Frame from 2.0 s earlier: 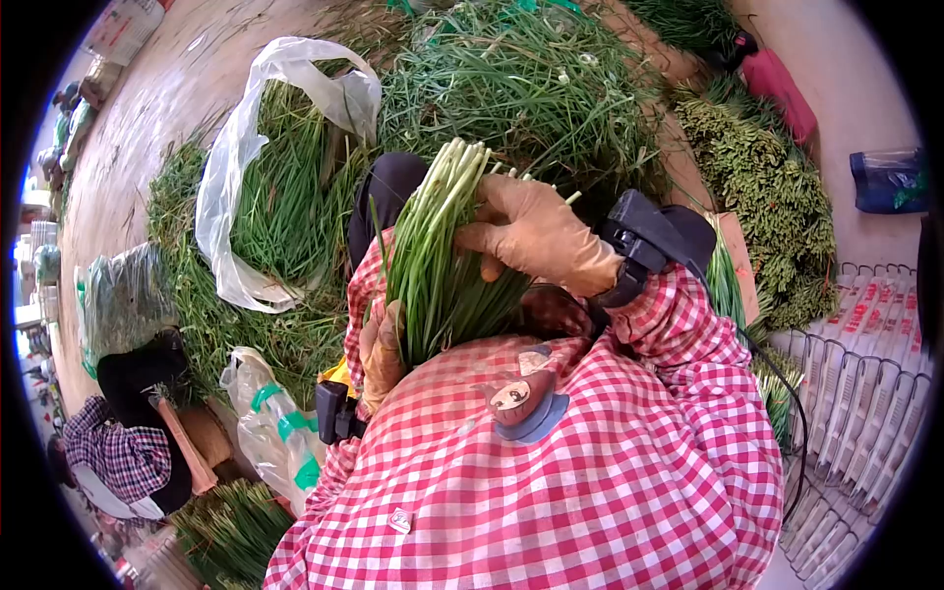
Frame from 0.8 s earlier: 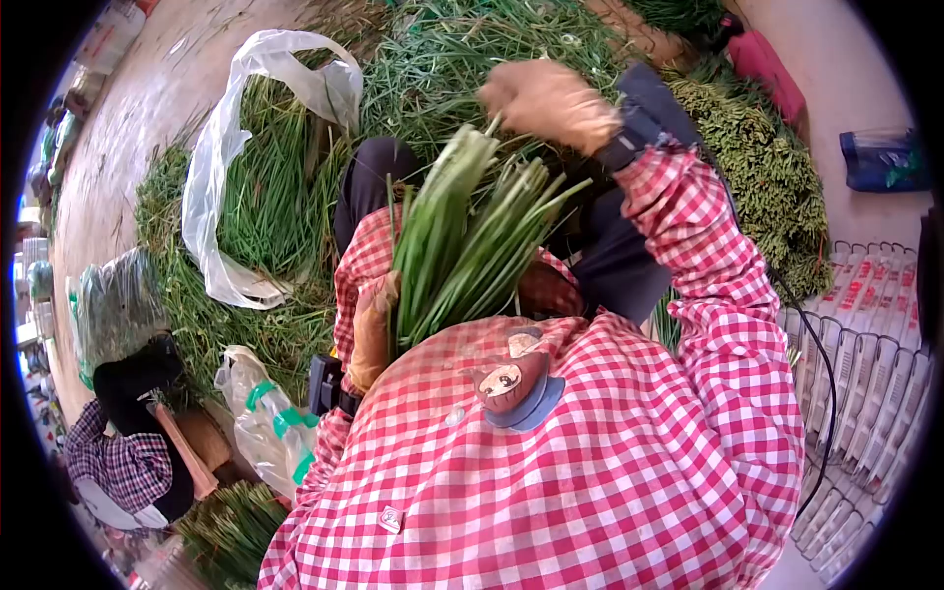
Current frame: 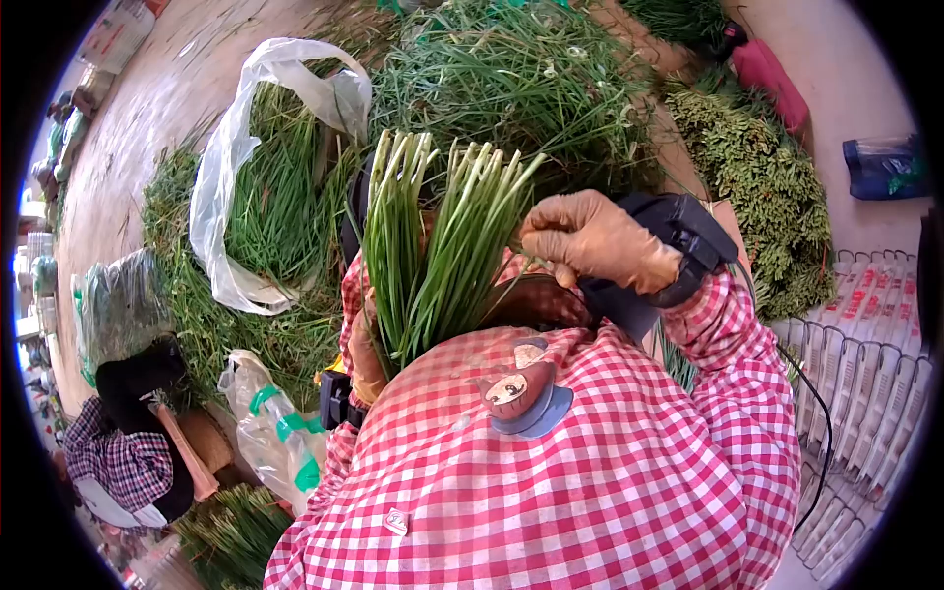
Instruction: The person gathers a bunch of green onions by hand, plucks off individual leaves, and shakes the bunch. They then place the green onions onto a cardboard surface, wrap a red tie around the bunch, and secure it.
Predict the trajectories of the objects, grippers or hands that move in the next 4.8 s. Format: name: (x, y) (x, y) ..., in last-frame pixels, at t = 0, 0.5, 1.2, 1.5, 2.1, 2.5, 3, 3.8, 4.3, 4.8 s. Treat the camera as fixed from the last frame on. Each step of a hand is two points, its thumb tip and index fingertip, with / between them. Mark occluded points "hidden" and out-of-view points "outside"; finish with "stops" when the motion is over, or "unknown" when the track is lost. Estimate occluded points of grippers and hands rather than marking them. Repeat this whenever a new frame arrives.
bunch of green onions: (435, 258) (439, 255) (509, 250) (519, 233) (447, 231) (462, 247) (480, 268) (462, 238) (458, 249) (463, 249)
left hand: (366, 305)/(385, 284) (359, 301)/(375, 276) (446, 274)/(435, 217) (488, 304)/(502, 275) (451, 310)/(442, 276) (455, 321)/(448, 285) (460, 325)/(447, 274) (447, 311)/(447, 281) (412, 296)/(436, 281) (411, 310)/(430, 288)
right hand: (523, 246)/(519, 246) (556, 248)/(546, 230) (565, 145)/(483, 130) (578, 88)/(499, 97) (481, 208)/(487, 172) (519, 192)/(505, 199) (466, 222)/(483, 190) (485, 214)/(490, 199) (517, 181)/(514, 140) (553, 124)/(573, 130)

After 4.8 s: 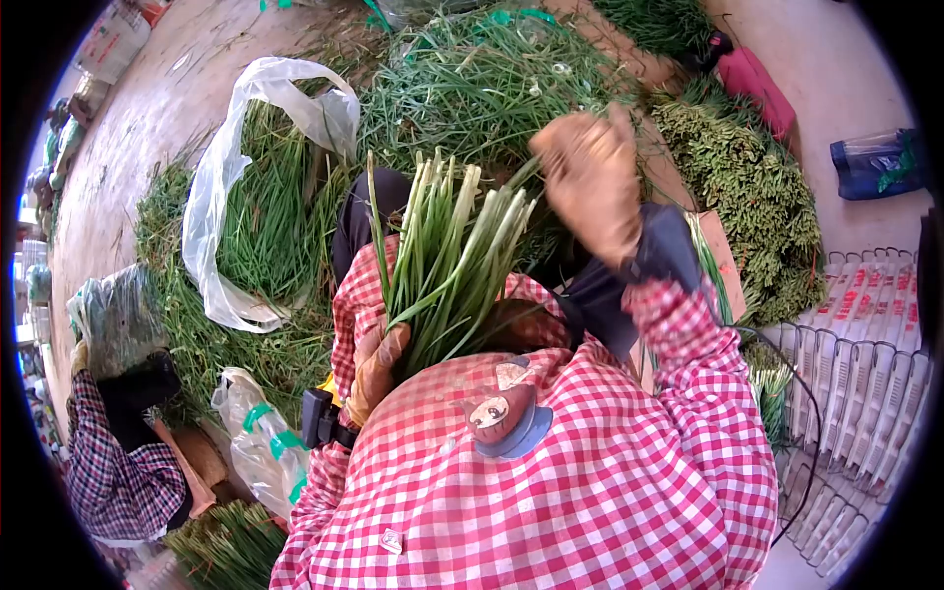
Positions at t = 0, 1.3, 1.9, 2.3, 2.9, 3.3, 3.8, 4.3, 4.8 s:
bunch of green onions: (447, 273) (393, 275) (404, 281) (402, 277) (417, 285) (413, 274) (442, 269) (430, 281) (456, 266)
left hand: (396, 333)/(416, 311) (362, 319)/(389, 299) (361, 321)/(383, 300) (353, 319)/(366, 290) (359, 323)/(387, 298) (372, 327)/(385, 307) (416, 329)/(416, 310) (404, 334)/(413, 306) (410, 336)/(425, 305)
right hand: (532, 149)/(553, 153) (443, 260)/(452, 239) (484, 222)/(494, 216) (508, 191)/(531, 161) (520, 188)/(526, 199) (527, 129)/(528, 82) (512, 166)/(496, 157) (425, 261)/(435, 246) (479, 132)/(496, 116)

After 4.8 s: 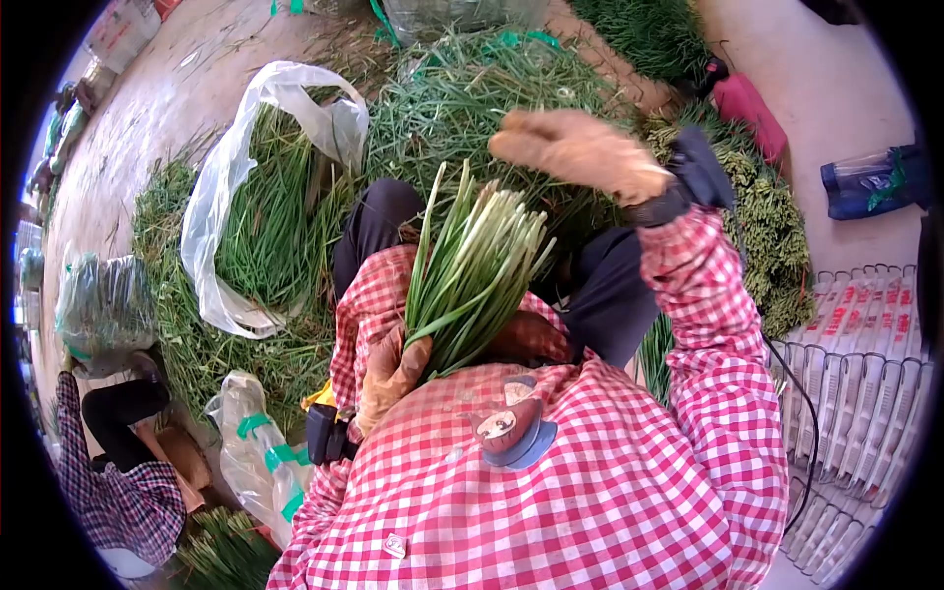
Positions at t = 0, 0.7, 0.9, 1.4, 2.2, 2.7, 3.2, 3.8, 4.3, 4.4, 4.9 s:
bunch of green onions: (465, 280) (458, 280) (461, 283) (447, 283) (430, 283) (447, 281) (446, 285) (438, 287) stops
left hand: (420, 347)/(432, 318) (405, 338)/(421, 322) (405, 341)/(420, 320) (391, 335)/(408, 324) (379, 337)/(388, 319) (388, 347)/(382, 322) (386, 349)/(380, 322) (380, 349)/(375, 322) (376, 350)/(372, 321) (382, 352)/(376, 323) (386, 350)/(378, 318)
right hand: (497, 154)/(508, 138) (597, 82)/(613, 84) (489, 220)/(488, 184) (603, 155)/(604, 130) (524, 222)/(509, 208) (507, 261)/(483, 225) (516, 189)/(518, 187) (515, 241)/(504, 232) (653, 139)/(637, 135) (613, 164)/(607, 155) (507, 245)/(508, 253)

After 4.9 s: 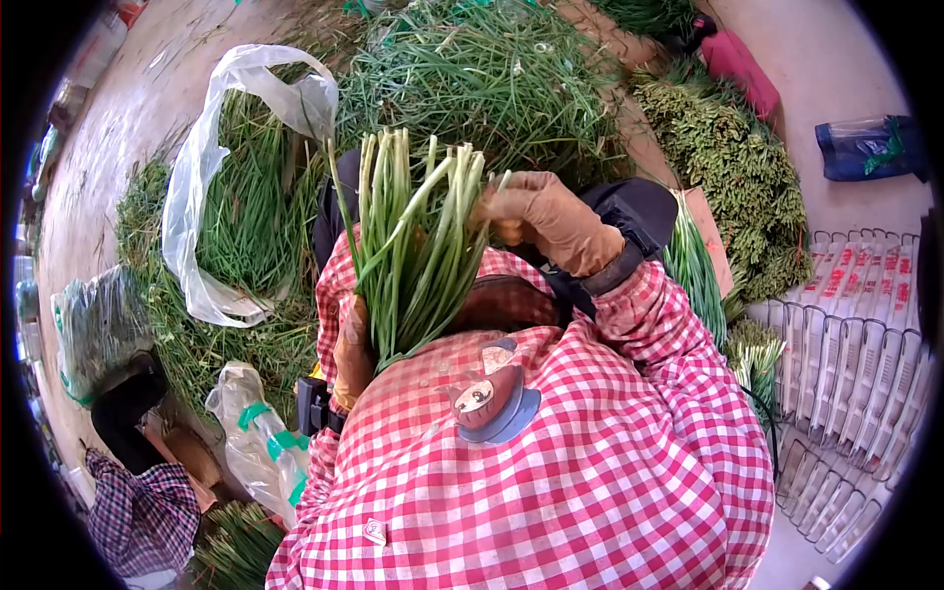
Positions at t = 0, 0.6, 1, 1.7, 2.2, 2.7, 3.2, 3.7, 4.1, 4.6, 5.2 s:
bunch of green onions: (413, 254) (423, 248) (471, 161) (664, 151) (455, 178) (501, 183) (356, 71) outside (650, 97) (688, 255) (696, 248)
left hand: (367, 326)/(357, 294) (347, 300)/(371, 282) (438, 200)/(440, 174) (456, 234)/(451, 195) (454, 96)/(442, 45) (392, 50)/(434, 37) unknown
right hand: (479, 207)/(480, 215) (555, 187)/(556, 188) (437, 183)/(429, 169) (637, 148)/(604, 129) (477, 244)/(510, 147) outside (556, 266)/(562, 239) (721, 161)/(724, 125) (642, 228)/(649, 170) (758, 216)/(717, 145) (702, 286)/(725, 256)

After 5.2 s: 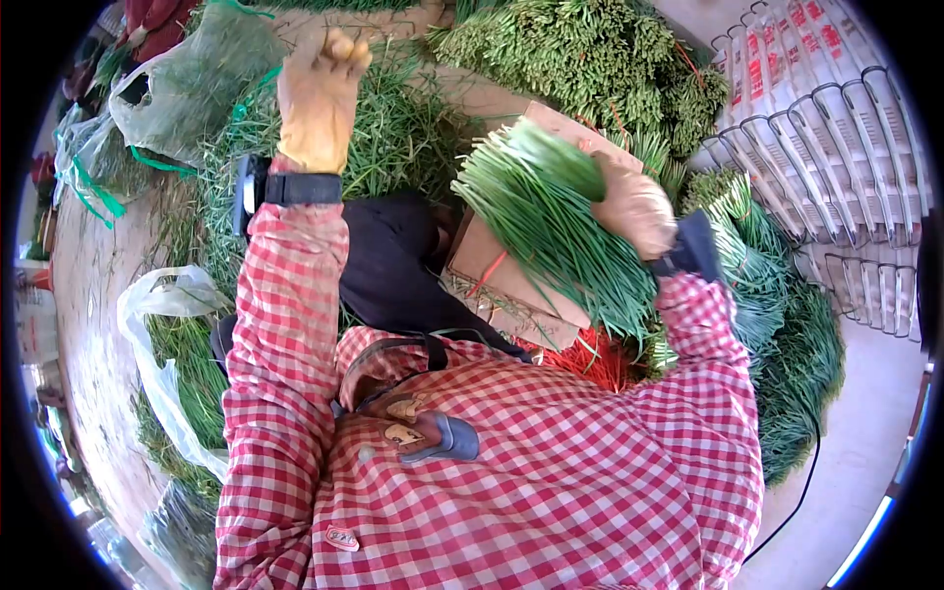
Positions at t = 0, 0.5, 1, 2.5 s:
bunch of green onions: (568, 170) (549, 243) (559, 244) (543, 236)
red tie: (488, 274) (488, 274) (488, 274) (518, 278)
left hand: (314, 34)/(333, 38) (526, 156)/(536, 144) (557, 175)/(552, 147) (498, 307)/(484, 295)
right hand: (596, 203)/(602, 155) (507, 239)/(537, 173) (602, 166)/(614, 160) (546, 141)/(543, 145)

